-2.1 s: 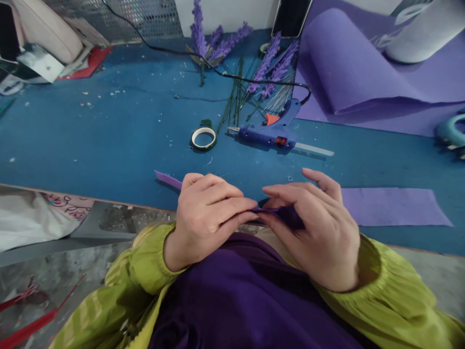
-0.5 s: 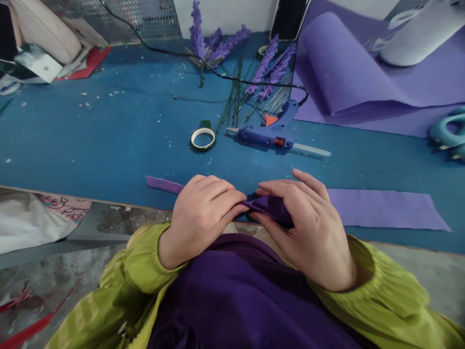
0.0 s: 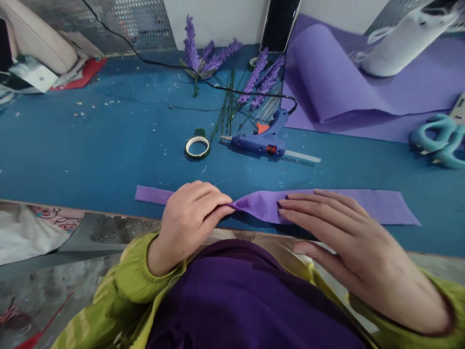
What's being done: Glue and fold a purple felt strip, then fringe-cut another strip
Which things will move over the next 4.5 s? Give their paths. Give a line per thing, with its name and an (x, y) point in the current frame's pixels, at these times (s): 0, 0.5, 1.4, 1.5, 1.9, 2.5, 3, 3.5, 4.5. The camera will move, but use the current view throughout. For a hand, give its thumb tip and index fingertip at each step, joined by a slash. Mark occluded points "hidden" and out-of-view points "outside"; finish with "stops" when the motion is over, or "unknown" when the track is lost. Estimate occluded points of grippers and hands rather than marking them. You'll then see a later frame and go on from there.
purple felt strip: (270, 207) (276, 206) (266, 208) (266, 211) (263, 214) (264, 211) stops
blue hot glue gun: (262, 143) (265, 143) (322, 180) (322, 193) (309, 207) (321, 204) (338, 199) (315, 202) (323, 206)
right hand: (297, 242)/(283, 213) (282, 130)/(261, 128) (346, 157)/(296, 175) (311, 186)/(292, 189) (298, 194)/(290, 198) (310, 194)/(301, 193) (327, 203)/(318, 189) (308, 189)/(298, 191) (325, 190)/(307, 193)

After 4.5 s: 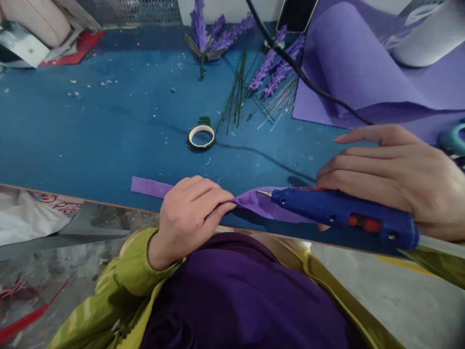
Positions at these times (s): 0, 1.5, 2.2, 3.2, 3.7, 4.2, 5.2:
purple felt strip: (270, 208) (272, 205) (276, 204) (275, 210) (272, 206) (278, 214) (290, 224)
blue hot glue gun: (341, 212) (356, 210) (334, 170) (271, 141) stops
left hand: (232, 202)/(232, 201) (233, 202)/(233, 201) (233, 202)/(233, 201) (241, 209)/(235, 205) (239, 210)/(233, 208) (240, 214)/(235, 210) (255, 221)/(250, 215)
right hand: (345, 195)/(320, 195) (354, 190)/(333, 193) (336, 176)/(308, 158) (276, 227)/(280, 203) (273, 213)/(280, 217) (270, 211)/(276, 198) (271, 217)/(272, 218)

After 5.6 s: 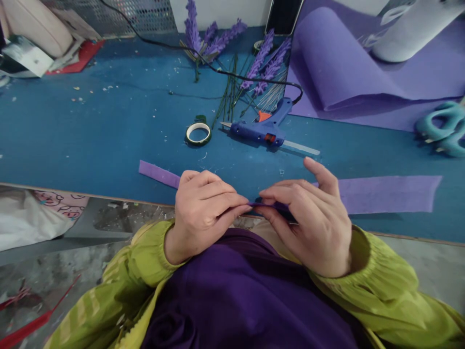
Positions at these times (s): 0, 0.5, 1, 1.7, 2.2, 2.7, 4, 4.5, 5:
purple felt strip: (280, 207) (281, 206) (280, 208) (278, 202) (265, 190) (268, 190) (272, 188) (274, 183) (258, 171)
blue hot glue gun: (261, 132) (261, 132) (261, 132) (261, 132) (261, 132) (261, 132) (300, 72) (303, 116) (305, 152)
left hand: (252, 204)/(249, 202) (249, 210)/(237, 188) (243, 204)/(238, 198) (241, 200)/(239, 197) (243, 200)/(241, 195) (240, 200)/(237, 195) (239, 194)/(237, 195) (251, 191)/(247, 190) (231, 178)/(230, 180)
right hand: (262, 202)/(259, 203) (265, 204)/(265, 203) (264, 204)/(263, 203) (264, 204)/(271, 191) (272, 204)/(259, 203) (300, 203)/(288, 193) (280, 101)/(278, 89) unknown

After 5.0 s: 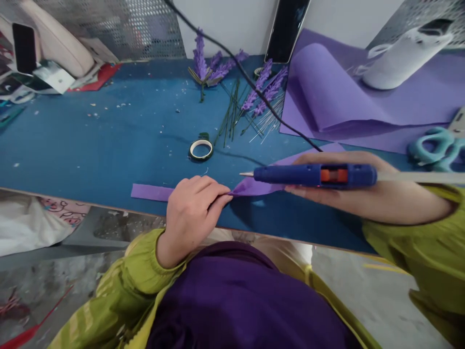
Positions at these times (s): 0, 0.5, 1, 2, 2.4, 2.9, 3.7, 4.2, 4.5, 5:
purple felt strip: (256, 188) (246, 180) (246, 181) (246, 180) (243, 184) (244, 180) (242, 186) stops
blue hot glue gun: (299, 173) (303, 200) (298, 207) (298, 203) (297, 197) (293, 206) (295, 200) (304, 191) (300, 196) (303, 196)

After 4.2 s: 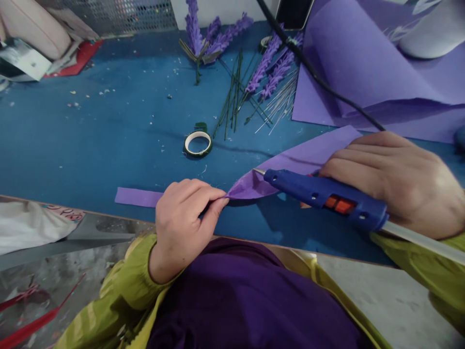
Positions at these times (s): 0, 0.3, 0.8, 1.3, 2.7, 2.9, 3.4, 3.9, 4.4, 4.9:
purple felt strip: (247, 185) (247, 185) (247, 185) (247, 182) (249, 181) (249, 181) (250, 182) (252, 181) (261, 191) (264, 212)
blue hot glue gun: (325, 195) (318, 201) (323, 200) (326, 191) (319, 185) (319, 184) (320, 184) (343, 169) (273, 119) (268, 125)
left hand: (224, 197)/(224, 200) (224, 197)/(224, 198) (222, 195)/(224, 197) (222, 196)/(223, 198) (224, 197)/(225, 200) (223, 197)/(225, 199) (223, 197)/(225, 200) (223, 197)/(225, 200) (235, 212)/(234, 212) (233, 233)/(233, 231)
right hand: (337, 204)/(323, 191) (326, 196)/(316, 194) (329, 195)/(319, 192) (327, 187)/(324, 187) (326, 179)/(323, 183) (331, 177)/(323, 180) (335, 175)/(328, 181) (334, 166)/(339, 167) (299, 117)/(274, 108) (306, 121)/(275, 105)

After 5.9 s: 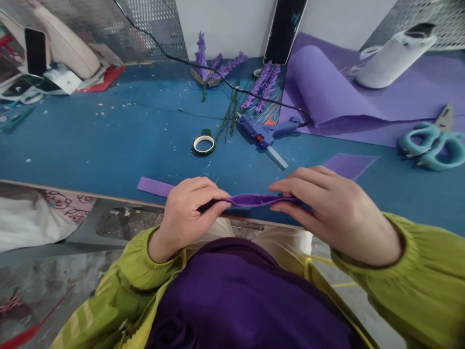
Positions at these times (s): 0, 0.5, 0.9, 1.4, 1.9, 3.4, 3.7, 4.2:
purple felt strip: (258, 201) (266, 203) (267, 205) (268, 207) (268, 209) (266, 212) (267, 213) (263, 207)
left hand: (232, 201)/(231, 200) (244, 204)/(242, 201) (248, 203)/(244, 203) (256, 208)/(248, 202) (258, 208)/(252, 206) (260, 212)/(255, 209) (264, 217)/(254, 207) (237, 205)/(229, 199)
right hand: (274, 201)/(269, 191) (283, 206)/(277, 194) (279, 208)/(275, 196) (277, 210)/(274, 199) (274, 212)/(271, 202) (268, 212)/(271, 198) (269, 212)/(271, 199) (274, 208)/(275, 197)

